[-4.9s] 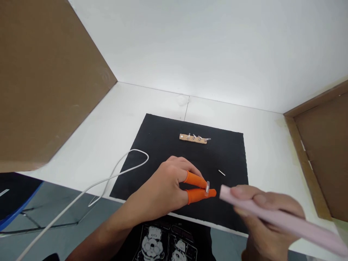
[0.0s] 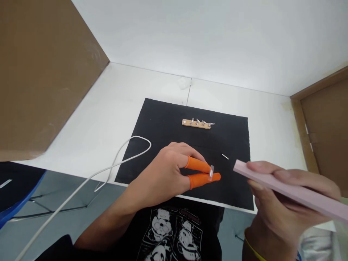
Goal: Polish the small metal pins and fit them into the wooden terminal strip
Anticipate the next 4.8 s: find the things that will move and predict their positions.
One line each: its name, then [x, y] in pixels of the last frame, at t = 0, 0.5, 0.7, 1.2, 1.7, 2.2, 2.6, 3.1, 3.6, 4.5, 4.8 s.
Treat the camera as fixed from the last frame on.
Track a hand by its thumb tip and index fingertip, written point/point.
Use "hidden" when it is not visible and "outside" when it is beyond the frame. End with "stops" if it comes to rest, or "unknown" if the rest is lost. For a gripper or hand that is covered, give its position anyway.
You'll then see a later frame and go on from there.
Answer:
pink buffing block: hidden [288, 208] [286, 201] [282, 187] [280, 204] [278, 223] [282, 209] [269, 184] [263, 184] [252, 180] [253, 176]
small silver metal piece: [212, 172] [213, 170] [213, 169] [212, 170] [211, 170] [211, 172] [212, 172] [185, 124] [188, 119] [186, 121] [183, 127]
left hand: [209, 177]/[210, 177] [213, 176]/[213, 175] [212, 177]/[212, 176] [209, 176]/[211, 175] [210, 177]/[211, 175] [211, 178]/[214, 177] [212, 177]/[212, 177] [183, 127]/[185, 126] [186, 122]/[185, 116] [185, 124]/[184, 116] [183, 131]/[182, 123]

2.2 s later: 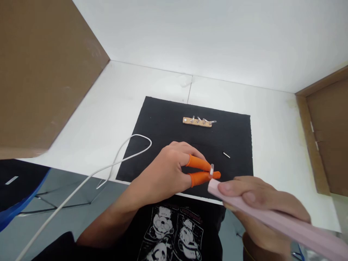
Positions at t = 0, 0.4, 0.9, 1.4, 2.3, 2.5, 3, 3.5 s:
pink buffing block: [280, 223] [285, 208] [272, 183] [265, 183] [254, 178] [254, 175] [224, 137] [220, 128]
wooden strip with pegs: [197, 122] [197, 122] [197, 122] [199, 121] [198, 121] [195, 127] [197, 125] [214, 136]
small silver metal piece: [212, 170] [212, 170] [186, 121] [188, 117] [186, 119] [184, 125] [183, 124] [195, 132]
left hand: [211, 176]/[214, 176] [212, 175]/[212, 175] [184, 125]/[185, 124] [187, 120]/[186, 114] [185, 122]/[185, 114] [183, 129]/[183, 121] [184, 129]/[182, 123] [191, 136]/[195, 133]
right hand: [228, 197]/[248, 194] [230, 189]/[257, 187] [237, 178]/[254, 174] [239, 179]/[251, 177] [235, 178]/[242, 172] [241, 173]/[240, 169] [220, 139]/[221, 132] [227, 146]/[230, 132]

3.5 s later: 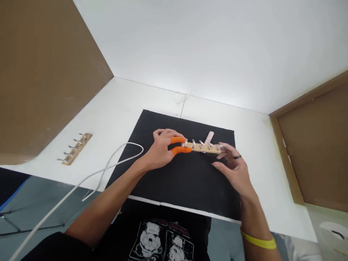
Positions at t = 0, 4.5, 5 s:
wooden strip with pegs: [77, 149] hidden [190, 134]
right hand: [214, 157]/[217, 145] [216, 144]/[210, 131] [226, 169]/[227, 154]

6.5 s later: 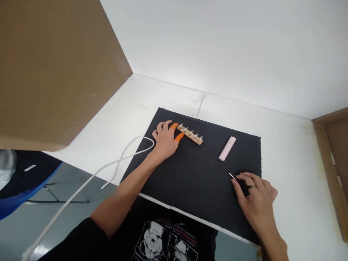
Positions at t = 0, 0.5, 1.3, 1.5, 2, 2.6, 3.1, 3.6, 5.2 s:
wooden strip with pegs: [190, 135] [190, 133] [200, 136] stops
small silver metal piece: hidden hidden [190, 133] [190, 133] [191, 134] [190, 135] [190, 144] [215, 173] [230, 208]
thin metal polishing tool: [232, 176] [231, 174] [236, 176] [234, 174] [234, 171] [235, 176] [236, 183] [239, 197] hidden
left hand: [179, 135]/[177, 126] [181, 133]/[179, 129] [188, 138]/[189, 133] [187, 137]/[190, 135] [190, 136]/[189, 132] [190, 137]/[188, 134] [186, 143]/[189, 145] [215, 174]/[215, 175] [236, 209]/[231, 213]
right hand: [235, 180]/[235, 177] [234, 176]/[234, 175] [227, 177]/[233, 176] [227, 177]/[234, 178] [227, 174]/[234, 176] [239, 173]/[235, 171] [233, 183]/[232, 180] [242, 200]/[236, 197] unknown

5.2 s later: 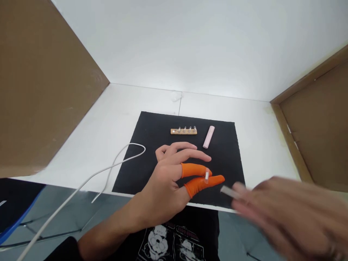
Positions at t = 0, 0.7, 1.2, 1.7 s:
small silver metal piece: [207, 176] [209, 180] [210, 187] [208, 183]
thin metal polishing tool: hidden [243, 178] [236, 194] [230, 210]
left hand: [211, 176]/[208, 180] [214, 179]/[209, 184] [221, 186]/[211, 190] [215, 183]/[209, 186]

